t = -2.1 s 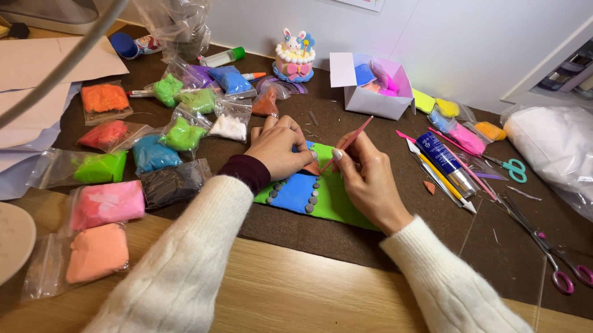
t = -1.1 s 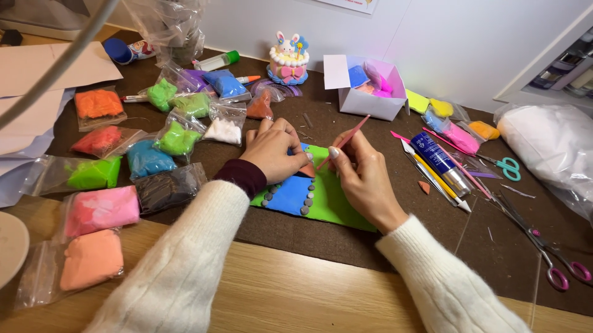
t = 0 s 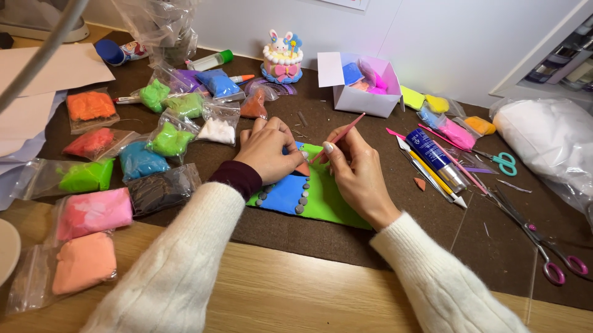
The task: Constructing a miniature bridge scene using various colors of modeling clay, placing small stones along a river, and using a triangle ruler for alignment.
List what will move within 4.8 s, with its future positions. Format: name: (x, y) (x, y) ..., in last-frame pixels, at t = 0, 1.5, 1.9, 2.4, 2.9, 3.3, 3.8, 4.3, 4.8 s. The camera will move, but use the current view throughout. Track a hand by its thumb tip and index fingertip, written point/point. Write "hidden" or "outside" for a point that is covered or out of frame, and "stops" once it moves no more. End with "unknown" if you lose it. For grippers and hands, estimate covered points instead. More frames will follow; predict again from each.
pink clay sculpting tool: (337, 138) (386, 131) (377, 136) (331, 179) (336, 182) (357, 164) (399, 135) (367, 145) (358, 155)
left hand: (301, 157)/(293, 164) (307, 148)/(299, 161) (273, 150)/(272, 148) (295, 151)/(288, 159) (295, 150)/(288, 159) (270, 139)/(269, 142) (285, 147)/(282, 152) (313, 156)/(298, 171) (289, 133)/(285, 141)
right hand: (327, 143)/(325, 146) (374, 129)/(372, 139) (369, 134)/(364, 145) (314, 181)/(313, 176) (320, 182)/(320, 178) (346, 165)/(343, 162) (397, 152)/(394, 145) (367, 157)/(363, 151) (364, 161)/(362, 146)

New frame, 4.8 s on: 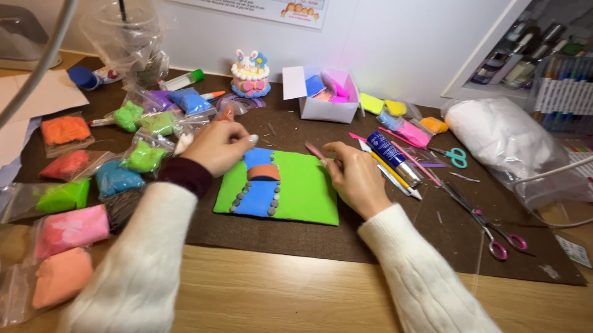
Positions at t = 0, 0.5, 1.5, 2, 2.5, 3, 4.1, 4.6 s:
clear and purple triangle ruler: (429, 161) (429, 161) (429, 161) (416, 161) (422, 148) (433, 137) (232, 162) (231, 166)
left hand: (254, 143)/(253, 150) (215, 165)/(208, 176) (222, 146)/(222, 153) (229, 153)/(233, 155) (237, 152)/(235, 160) (250, 152)/(252, 156) (258, 157)/(262, 164) (254, 158)/(257, 167)
right hand: (328, 164)/(325, 150) (436, 168)/(433, 163) (421, 167)/(430, 155) (418, 172)/(425, 151) (433, 162)/(430, 141) (446, 138)/(449, 127) (287, 149)/(281, 148) (286, 151)/(280, 152)

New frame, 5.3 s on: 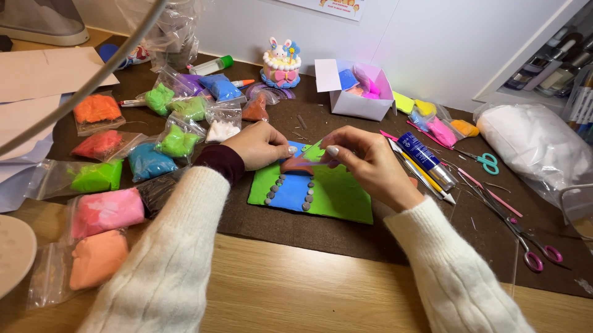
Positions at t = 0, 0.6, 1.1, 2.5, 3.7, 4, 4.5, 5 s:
terracotta clay bridge strip: (297, 166) (297, 166) (297, 166) (306, 167) (315, 175) (305, 168) (300, 149) (293, 148)
clear and purple triangle ruler: (313, 156) (298, 157) (298, 160) (365, 143) (349, 143) stops
left hand: (287, 150)/(285, 165) (290, 152)/(287, 165) (290, 154)/(289, 167) (307, 156)/(296, 167) (319, 169)/(314, 176) (312, 160)/(308, 171) (298, 156)/(294, 161) (293, 163)/(290, 164)
right hand: (330, 148)/(323, 147) (318, 148)/(313, 146) (316, 152)/(312, 148) (377, 141)/(374, 137) (356, 141)/(351, 143) stops

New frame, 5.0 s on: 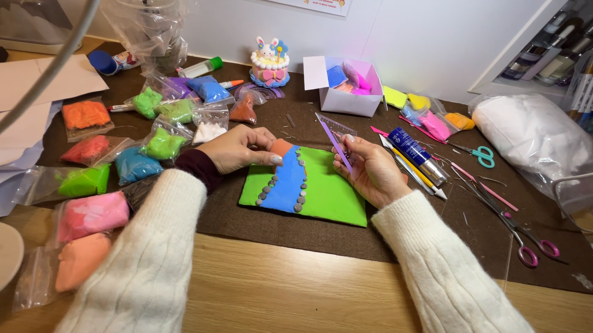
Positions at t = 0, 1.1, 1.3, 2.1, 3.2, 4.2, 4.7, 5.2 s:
terracotta clay bridge strip: (280, 148) (345, 222) (344, 246) hidden (342, 274) (324, 284) (315, 290) (321, 291)
clear and purple triangle ruler: (338, 138) (366, 230) (363, 258) (426, 274) (414, 252) stops
left hand: (281, 163)/(278, 164) (333, 223)/(337, 231) (335, 255)/(331, 250) outside/(355, 277) (338, 290)/(336, 289) (321, 286)/(327, 276) (319, 286)/(323, 277) outside/(316, 293)
right hand: (346, 138)/(340, 140) (373, 204)/(366, 220) (373, 237)/(357, 249) (444, 252)/(429, 266) (362, 291)/(367, 295) (329, 309)/(340, 317) (325, 310)/(343, 317) outside/(334, 292)

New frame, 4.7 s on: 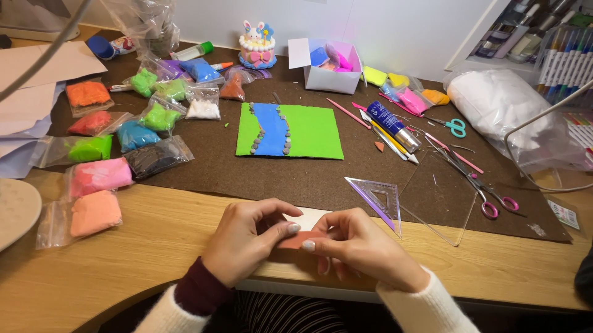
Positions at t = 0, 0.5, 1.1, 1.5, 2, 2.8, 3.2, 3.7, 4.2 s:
terracotta clay bridge strip: (298, 240) (302, 239) (286, 239) (297, 238) stops
clear and purple triangle ruler: (380, 199) (380, 199) (380, 199) (380, 199) (380, 199) (380, 199) (380, 199) (351, 211) (294, 222)
left hand: (296, 226)/(301, 219) (306, 278)/(293, 230) (295, 277)/(264, 225) (301, 284)/(270, 231) (340, 283)/(303, 230) (327, 292)/(307, 245) (325, 290)/(304, 248) (320, 298)/(306, 257) (316, 286)/(303, 243)
right hand: (302, 244)/(317, 250) (321, 269)/(307, 226) (301, 258)/(278, 224) (308, 247)/(287, 206) (440, 205)/(462, 195) (485, 181)/(505, 164) (378, 216)/(394, 174) (351, 210)/(358, 205) (311, 219)/(311, 219)

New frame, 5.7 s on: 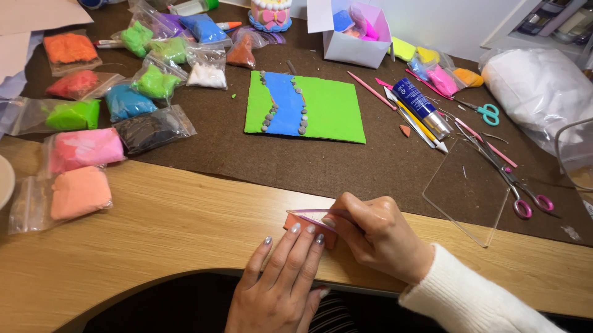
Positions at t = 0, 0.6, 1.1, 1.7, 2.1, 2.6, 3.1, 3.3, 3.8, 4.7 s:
clear and purple triangle ruler: (317, 217) (382, 193) (345, 228) (430, 196) (463, 190) (473, 183) (336, 220) (325, 228) (325, 217) (324, 218)
thin terracotta clay sliver: hidden (350, 221) (350, 221) (357, 227) hidden hidden hidden (414, 147) stops
left hand: (325, 286)/(320, 241) (306, 245)/(300, 212) (264, 215)/(285, 189) (356, 217)/(344, 217) (394, 149)/(395, 142) (416, 130)/(412, 120) (295, 195)/(303, 193) (318, 217)/(315, 219) (297, 212)/(303, 213) (299, 213)/(302, 212)
right hand: (328, 217)/(340, 225) (398, 182)/(396, 193) (358, 217)/(354, 225) (452, 183)/(442, 194) (492, 180)/(473, 187) (500, 177)/(484, 188) (351, 215)/(354, 228) (338, 219)/(339, 228) (345, 234)/(346, 241) (345, 232)/(348, 242)

